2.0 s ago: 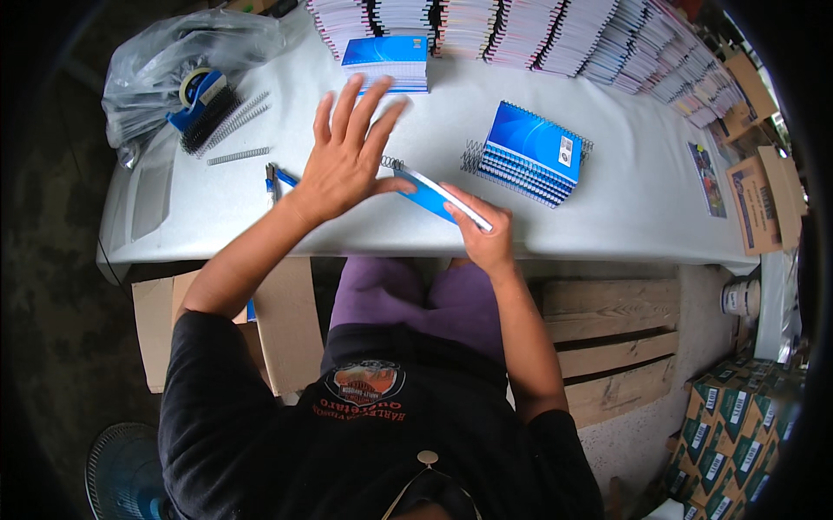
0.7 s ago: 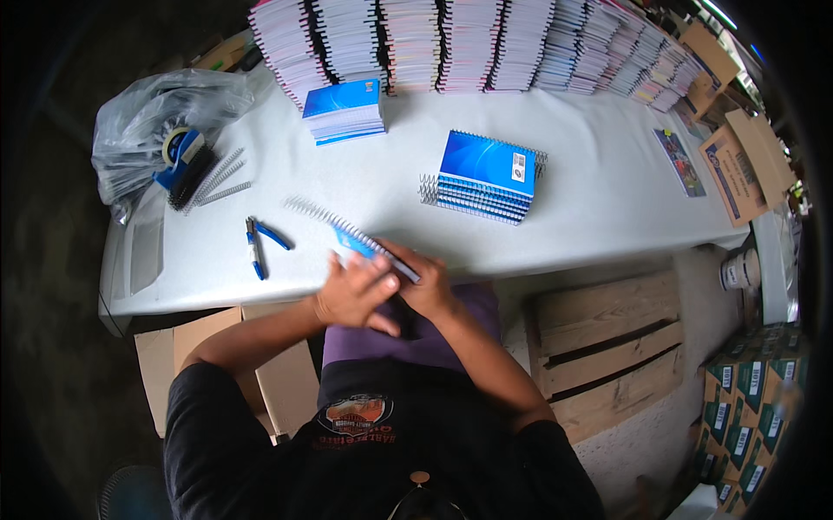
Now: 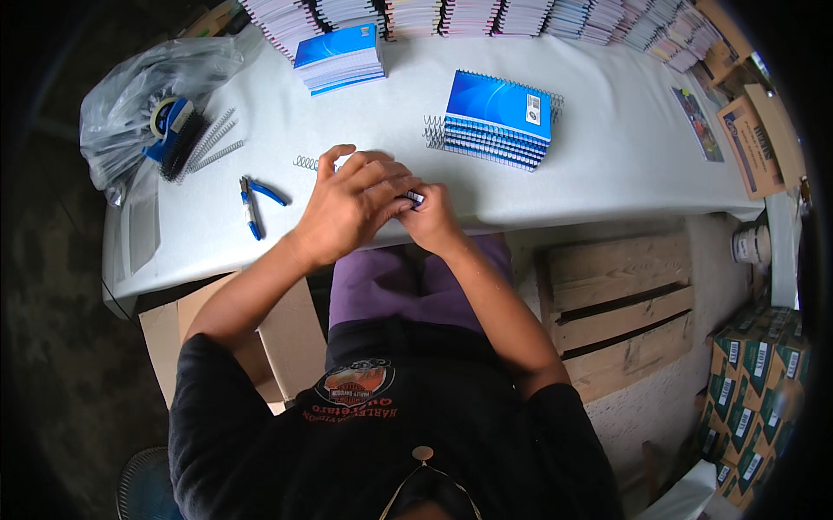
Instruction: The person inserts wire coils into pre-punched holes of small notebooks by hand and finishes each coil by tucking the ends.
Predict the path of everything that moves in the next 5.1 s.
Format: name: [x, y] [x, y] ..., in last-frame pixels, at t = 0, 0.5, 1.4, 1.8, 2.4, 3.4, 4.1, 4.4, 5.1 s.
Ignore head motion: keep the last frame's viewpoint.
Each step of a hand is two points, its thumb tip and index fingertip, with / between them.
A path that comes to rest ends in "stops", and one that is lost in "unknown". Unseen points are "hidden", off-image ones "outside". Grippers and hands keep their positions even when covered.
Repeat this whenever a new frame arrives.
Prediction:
small blue notebook: [391, 192] [394, 198] [497, 99] stops
small blue notebook: [336, 45] [336, 45] [336, 45] [336, 45] [324, 43] [397, 182] [404, 166] [400, 173] [382, 209]
black wire coil: [341, 173] [343, 188] [502, 78] stops
black wire coil: [216, 156] [216, 156] [216, 156] [216, 156] [216, 156] [213, 152] [309, 155] [295, 152] [291, 171]
left hand: [397, 212]/[407, 177] [398, 208]/[405, 186] [466, 102]/[450, 88] [458, 94]/[447, 99] [341, 47]/[335, 31] [217, 154]/[214, 143] [328, 151]/[323, 170] [346, 166]/[343, 127] [378, 250]/[341, 182]
right hand: [384, 204]/[379, 191] [381, 204]/[377, 199] [537, 128]/[548, 107] [497, 80]/[498, 73] [493, 66]/[494, 43] [413, 185]/[401, 162] [418, 177]/[409, 153] [414, 184]/[404, 159] [396, 216]/[385, 192]

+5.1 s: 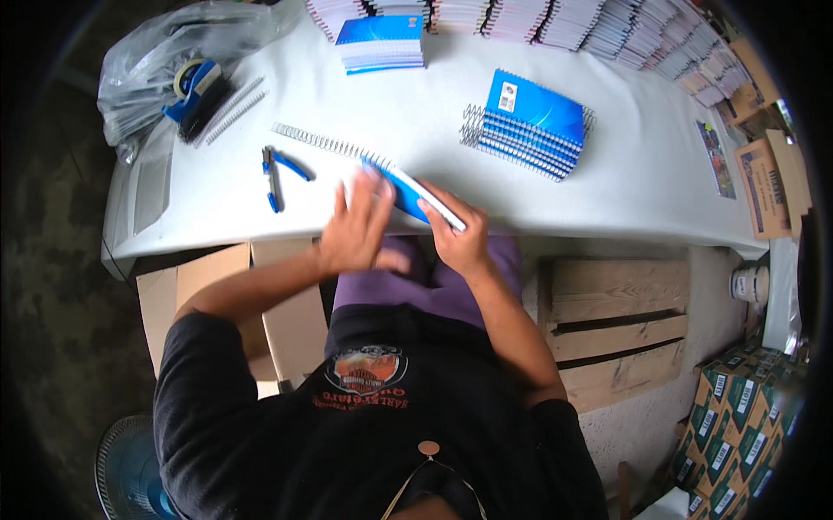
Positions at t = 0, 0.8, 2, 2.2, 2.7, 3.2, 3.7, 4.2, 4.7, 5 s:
small blue notebook: [414, 196] [414, 211] [431, 193] [431, 186] [552, 98] [540, 104] stops
small blue notebook: [380, 30] [380, 30] [380, 30] [380, 30] [380, 30] [380, 30] [369, 34] [427, 162] [428, 158] [439, 160]
black wire coil: [332, 144] [352, 154] [402, 173] [404, 175] [549, 78] stops
bunch of black wire coils: [206, 109] [206, 109] [206, 109] [206, 109] [206, 109] [206, 109] [206, 109] [206, 109] [202, 105] [260, 112]
left hand: [396, 237]/[368, 164] [418, 281]/[415, 187] [436, 204]/[450, 186] [445, 199]/[455, 168] [542, 109]/[544, 83] [488, 84]/[471, 85] [356, 45]/[355, 41] [394, 166]/[400, 136] [211, 111]/[191, 104] [253, 115]/[243, 113]
right hand: [423, 205]/[417, 180] [414, 217]/[404, 183] [416, 198]/[415, 189] [424, 191]/[421, 180] [594, 124]/[602, 117] [570, 127]/[584, 129] [461, 164]/[485, 133] [438, 172]/[441, 154] [435, 168]/[428, 144] [445, 169]/[439, 145]

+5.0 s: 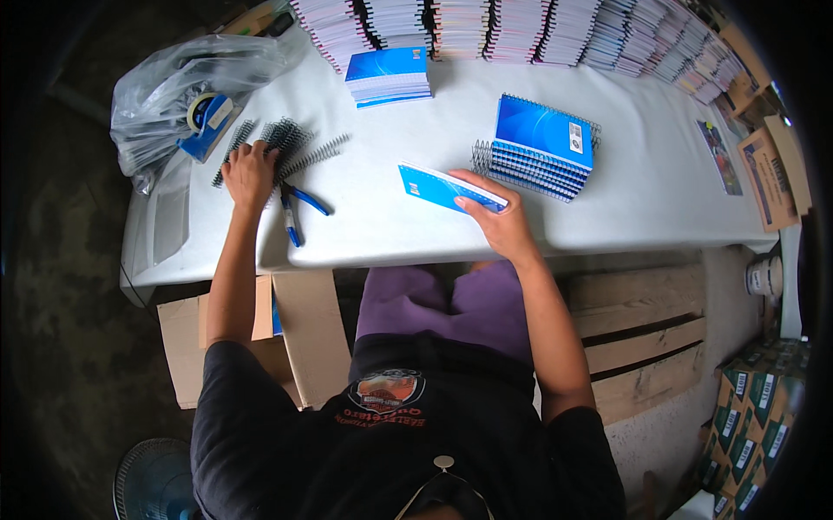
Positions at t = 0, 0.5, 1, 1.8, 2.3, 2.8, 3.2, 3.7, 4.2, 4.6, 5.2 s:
small blue notebook: [450, 190] [457, 185] [450, 187] [449, 193] [425, 222] [432, 233] [432, 240] [422, 210] [428, 210] [552, 114] [541, 123]
black wire coil: hidden [367, 167] [368, 184] [364, 152] [362, 163] [370, 189] [380, 200] [413, 192] [409, 198] [543, 104] [545, 102]
left hand: [267, 150]/[257, 147] [362, 162]/[361, 167] [400, 188]/[397, 169] [396, 172]/[409, 132] [414, 247]/[369, 168] [432, 276]/[393, 201] [421, 266]/[388, 189] [454, 256]/[462, 208] [446, 228]/[455, 214] [503, 116]/[504, 88] [505, 127]/[494, 128]
right hand: [457, 199]/[450, 175] [459, 195]/[455, 172] [457, 194]/[453, 172] [457, 201]/[452, 180] [438, 230]/[435, 209] [436, 238]/[424, 213] [417, 240]/[427, 187] [431, 220]/[464, 164] [423, 221]/[462, 162] [569, 134]/[581, 118] [534, 106]/[538, 91]

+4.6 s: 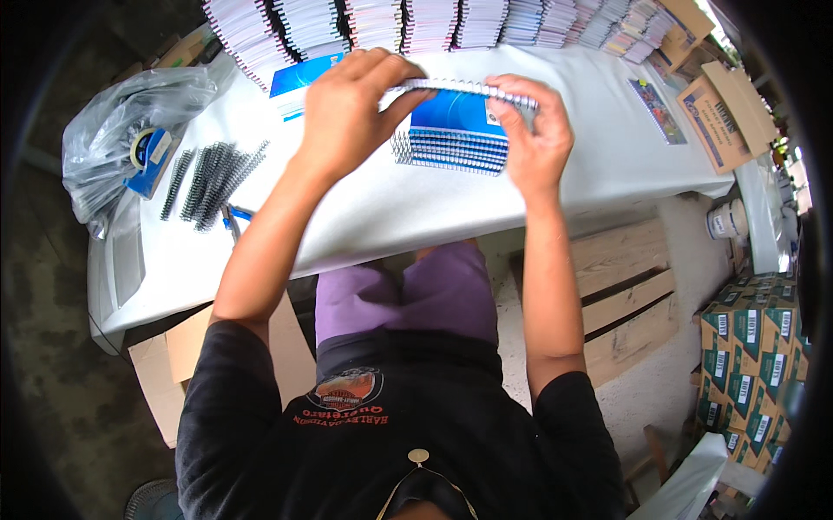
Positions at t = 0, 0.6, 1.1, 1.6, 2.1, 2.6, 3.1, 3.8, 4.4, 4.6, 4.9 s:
small blue notebook: [456, 91] [460, 106] stops
small blue notebook: [302, 75] [302, 75] [305, 72] [358, 147] [387, 185] [390, 180] [387, 179] [401, 142] [365, 200] [358, 231] [356, 234]
black wire coil: [449, 84] [463, 85] stops
black wire coil: hidden hidden hidden hidden [221, 156] [308, 181] [301, 158] [347, 88] [289, 152] [288, 192] [299, 207]
black wire coil: hidden hidden hidden hidden hidden [322, 235] [341, 225] [366, 214] [243, 157] stops
left hand: [417, 104]/[414, 78] [428, 116]/[418, 118] [343, 73]/[331, 48] [302, 123]/[329, 135] [233, 139]/[233, 136] [324, 162]/[321, 194] [334, 162]/[333, 159] [384, 259]/[388, 211] [370, 269]/[332, 192] [365, 248]/[308, 169] [378, 268]/[340, 187]
right hand: [484, 110]/[494, 91] [454, 91]/[458, 76] [452, 90]/[454, 78] [385, 167]/[373, 137] [400, 191]/[391, 171] [402, 188]/[396, 169] [399, 187]/[391, 167] [426, 150]/[424, 130] [379, 204]/[371, 183] [375, 224]/[362, 204] [379, 229]/[359, 205]

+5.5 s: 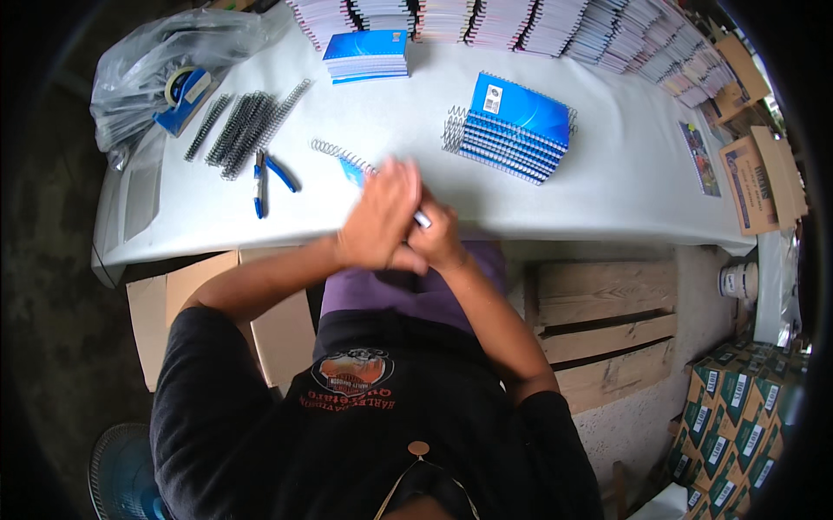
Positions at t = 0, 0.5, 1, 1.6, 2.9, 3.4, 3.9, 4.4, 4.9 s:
small blue notebook: [384, 191] [394, 186] [404, 189] [389, 183] [519, 99] stops
small blue notebook: [366, 45] [366, 45] [366, 45] [366, 45] [360, 43] [421, 147] [417, 170] [420, 167] [424, 165]
black wire coil: [362, 165] [371, 169] [377, 179] [372, 170] [525, 78] stops
black wire coil: [285, 110] [285, 110] [285, 110] [285, 110] [285, 110] [285, 110] [277, 108] [275, 92] [338, 139]
left hand: [410, 282]/[403, 199] [409, 210]/[429, 181] [408, 203]/[413, 180] [418, 209]/[425, 188] [369, 56]/[369, 34] [338, 141]/[344, 100] [298, 101]/[287, 96] [277, 90]/[270, 88] [358, 129]/[345, 157]
right hand: [396, 209]/[399, 165] [404, 197]/[436, 138] [397, 198]/[432, 139] [401, 197]/[433, 138] [568, 153]/[584, 148] [426, 169]/[428, 146] [425, 183]/[420, 160] [427, 177]/[422, 152] [431, 176]/[427, 150]

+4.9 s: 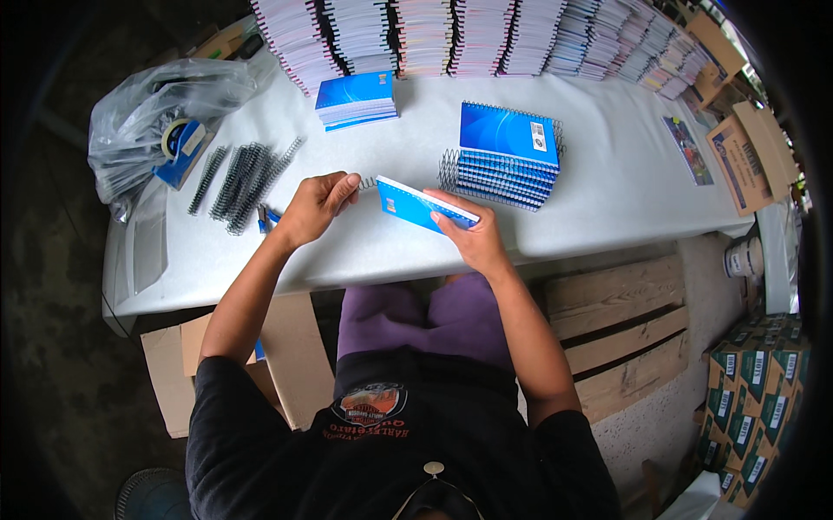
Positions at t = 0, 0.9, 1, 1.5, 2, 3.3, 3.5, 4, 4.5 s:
small blue notebook: [426, 207] [424, 208] [426, 208] [426, 206] [428, 206] [407, 243] [410, 243] [400, 254] [399, 240]
black wire coil: [341, 190] [346, 180] [349, 181] [350, 194] [347, 187] [320, 199] [352, 199] [350, 213] [366, 218]
left hand: [359, 178]/[350, 205] [375, 188]/[379, 169] [374, 180]/[379, 167] [335, 223]/[362, 206] [363, 177]/[360, 188] [389, 243]/[338, 183] [399, 310]/[384, 245] [405, 311]/[385, 231] [434, 276]/[419, 207]
right hand: [434, 217]/[427, 192] [434, 218]/[429, 202] [435, 217]/[430, 202] [435, 216]/[431, 199] [437, 212]/[433, 190] [417, 246]/[410, 225] [419, 251]/[411, 229] [410, 258]/[398, 230] [404, 252]/[391, 227]

